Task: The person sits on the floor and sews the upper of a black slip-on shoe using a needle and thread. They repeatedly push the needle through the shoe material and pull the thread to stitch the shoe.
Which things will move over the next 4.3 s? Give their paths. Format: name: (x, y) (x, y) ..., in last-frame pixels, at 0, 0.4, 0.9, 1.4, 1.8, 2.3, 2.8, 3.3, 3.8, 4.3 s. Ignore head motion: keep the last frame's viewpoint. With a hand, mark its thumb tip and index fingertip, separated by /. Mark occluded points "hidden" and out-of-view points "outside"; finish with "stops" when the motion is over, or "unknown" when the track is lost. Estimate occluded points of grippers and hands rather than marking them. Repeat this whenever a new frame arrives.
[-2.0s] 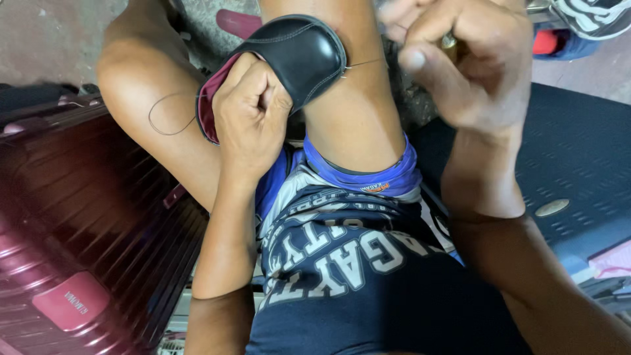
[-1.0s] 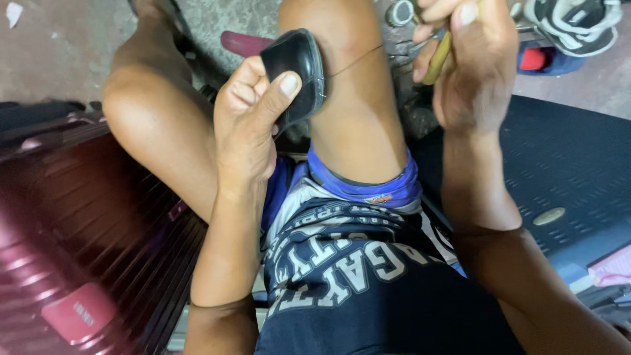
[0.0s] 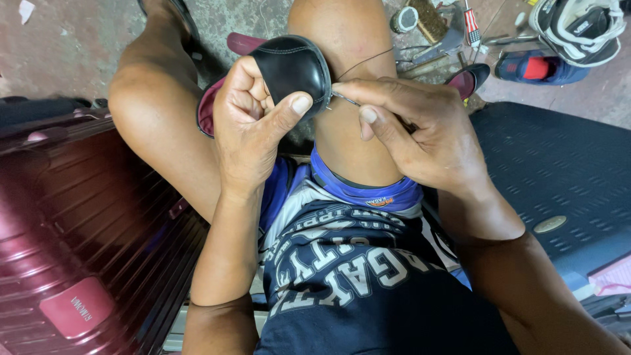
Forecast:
black slip-on shoe: (281, 74) (274, 83) (274, 62) (224, 33) (277, 59) (275, 76) (297, 10) (278, 2) outside outside
left hand: (307, 98)/(286, 80) (324, 101)/(294, 84) (327, 80)/(291, 52) (299, 56)/(247, 52) (265, 63)/(272, 60) (220, 105)/(202, 81) (316, 44)/(297, 47) (312, 31)/(304, 23) outside outside
right hand: (362, 110)/(343, 87) (371, 107)/(351, 86) (385, 81)/(368, 69) (362, 6)/(372, 16) outside/(392, 10) outside outside outside outside outside

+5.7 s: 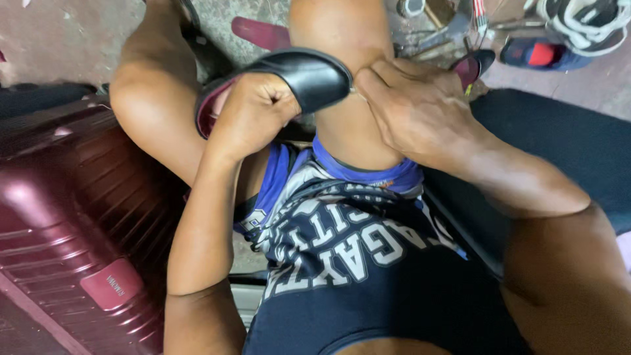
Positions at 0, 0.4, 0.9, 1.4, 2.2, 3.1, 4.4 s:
black slip-on shoe: (286, 79) (278, 87) (262, 82) (251, 91) (226, 89) (234, 87) (269, 80)
yellow-handled stitching awl: (359, 95) (350, 90) hidden hidden (414, 75) hidden (354, 85)
black sewing thread: hidden hidden (335, 85) (354, 84) (356, 59) (344, 94) (336, 69)
left hand: (304, 98)/(282, 111) (291, 107)/(275, 121) (256, 93)/(258, 85) (349, 110)/(340, 97) (325, 114)/(310, 53) (348, 116)/(312, 34) (242, 51)/(225, 51)
right hand: (359, 93)/(368, 88) (341, 103)/(381, 98) (360, 82)/(400, 84) (369, 106)/(422, 103) (372, 101)/(385, 93) (422, 64)/(415, 44) (309, 95)/(317, 52)

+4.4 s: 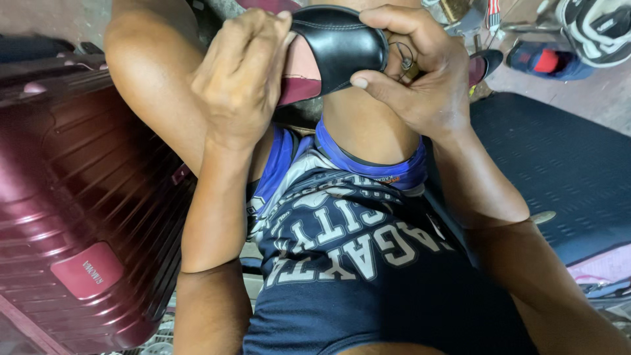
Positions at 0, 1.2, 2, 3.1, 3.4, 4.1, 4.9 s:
yellow-handled stitching awl: (408, 67) (412, 61) (408, 66) (465, 63) (405, 66) (457, 51) (425, 113)
black sewing thread: (399, 47) (299, 86) (404, 44) (405, 64) (404, 59) (400, 43) (415, 31)
left hand: (294, 18)/(277, 16) (262, 69)/(256, 70) (298, 44)/(282, 52) (302, 84)/(292, 82) (320, 75)/(305, 85) (332, 55)/(325, 46) (325, 76)/(315, 56)
right hand: (354, 75)/(373, 26) (355, 70)/(378, 18) (361, 77)/(373, 22) (414, 63)/(429, 68) (366, 60)/(384, 72) (490, 12)/(441, 23) (384, 99)/(369, 75)

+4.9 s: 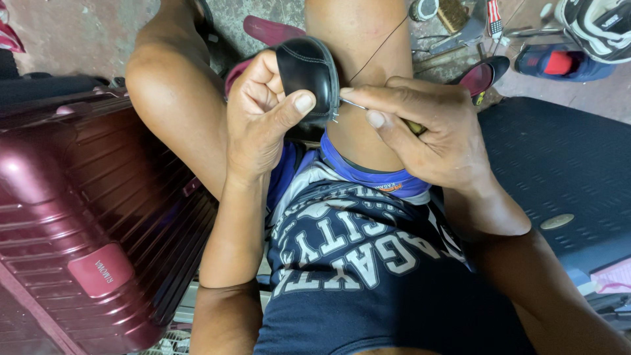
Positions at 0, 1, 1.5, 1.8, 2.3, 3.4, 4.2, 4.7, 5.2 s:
black slip-on shoe: (304, 77) (297, 70) (285, 72) (283, 74) (279, 74) (287, 79) stops
yellow-handled stitching awl: (406, 122) (421, 127) (367, 96) (365, 101) (359, 98) (429, 80) (430, 88) (424, 87) (421, 96)
black sewing thread: (378, 49) (378, 49) (378, 49) (378, 49) (378, 49) (288, 100) (284, 94) (280, 95) hidden
left hand: (310, 95)/(302, 78) (322, 99)/(302, 78) (351, 105)/(337, 86) (353, 107)/(338, 90) (351, 102)/(334, 89) (304, 112)/(290, 102) (255, 100)/(254, 101) (297, 125)/(289, 120) (301, 97)/(300, 102)
right hand: (368, 112)/(351, 91) (381, 113)/(359, 90) (393, 100)/(376, 87) (384, 101)/(368, 90) (371, 98)/(368, 93) (394, 82)/(396, 78) (392, 91)/(389, 89) (395, 92)/(392, 89) (385, 94)/(386, 94)

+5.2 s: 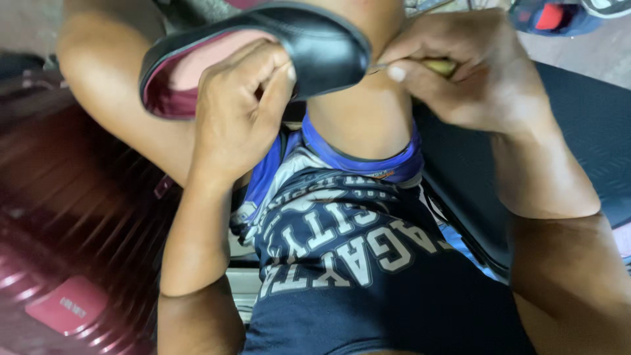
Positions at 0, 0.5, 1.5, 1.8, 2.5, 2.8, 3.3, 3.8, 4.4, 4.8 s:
black slip-on shoe: (271, 51) (268, 55) (278, 52) (271, 47) (280, 51) (284, 60) (286, 60) (246, 65) (289, 63) (282, 61)
yellow-handled stitching awl: (432, 66) (411, 74) (377, 67) (382, 57) (394, 53) (398, 51) (406, 48) (410, 69) (506, 54) (495, 56)
black sewing thread: hidden hidden hidden (389, 54) (390, 60) (412, 49) (413, 50) (411, 73) (409, 104) (399, 96)
left hand: (288, 70)/(285, 76) (303, 72)/(299, 93) (300, 76)/(288, 94) (291, 63)/(296, 59) (309, 71)/(301, 57) (409, 81)/(406, 67) (403, 72)/(391, 67) (341, 44)/(336, 29) (411, 116)/(428, 43) (404, 127)/(414, 24)
right hand: (388, 64)/(389, 63) (382, 74)/(387, 70) (373, 80)/(414, 67) (370, 79)/(430, 75) (435, 63)/(479, 69) (421, 74)/(474, 76) (428, 61)/(469, 37) (377, 101)/(377, 44) (448, 95)/(457, 79) (450, 52)/(457, 44)

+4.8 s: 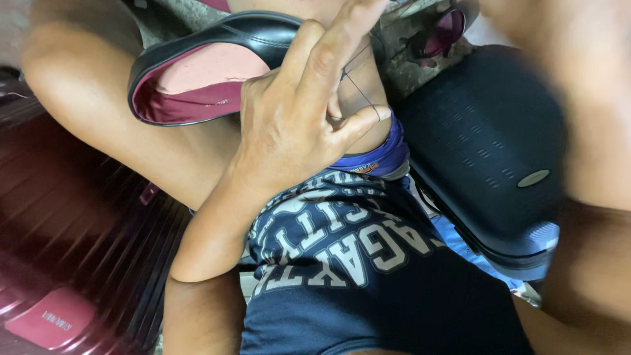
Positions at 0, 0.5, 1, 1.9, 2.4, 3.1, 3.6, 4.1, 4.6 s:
black slip-on shoe: (232, 67) (223, 74) (223, 65) (214, 63) (212, 65) (231, 54) (232, 56) (246, 59) (246, 57)
yellow-handled stitching awl: (457, 41) (444, 45) (430, 50) (353, 59) (353, 49) (367, 48) (347, 61) (392, 74) (434, 32)
black sewing thread: (360, 91) (353, 90) (369, 66) (195, 99) (220, 80) (351, 49) (329, 65) (345, 53) (354, 50)
left hand: (374, 121)/(357, 17) (370, 108)/(333, 4) (288, 113)/(270, 70) (127, 103)/(114, 157) (182, 99)/(170, 97) (239, 91)/(227, 96) (191, 65)/(216, 94) (254, 77)/(237, 77) (261, 78)/(241, 83)
right hand: (418, 40)/(425, 30) (436, 32)/(429, 11) (372, 96)/(364, 35) (294, 83)/(303, 21) (302, 81)/(306, 13) (309, 85)/(315, 18) (290, 94)/(297, 27) (370, 120)/(366, 3) (331, 107)/(357, 58)

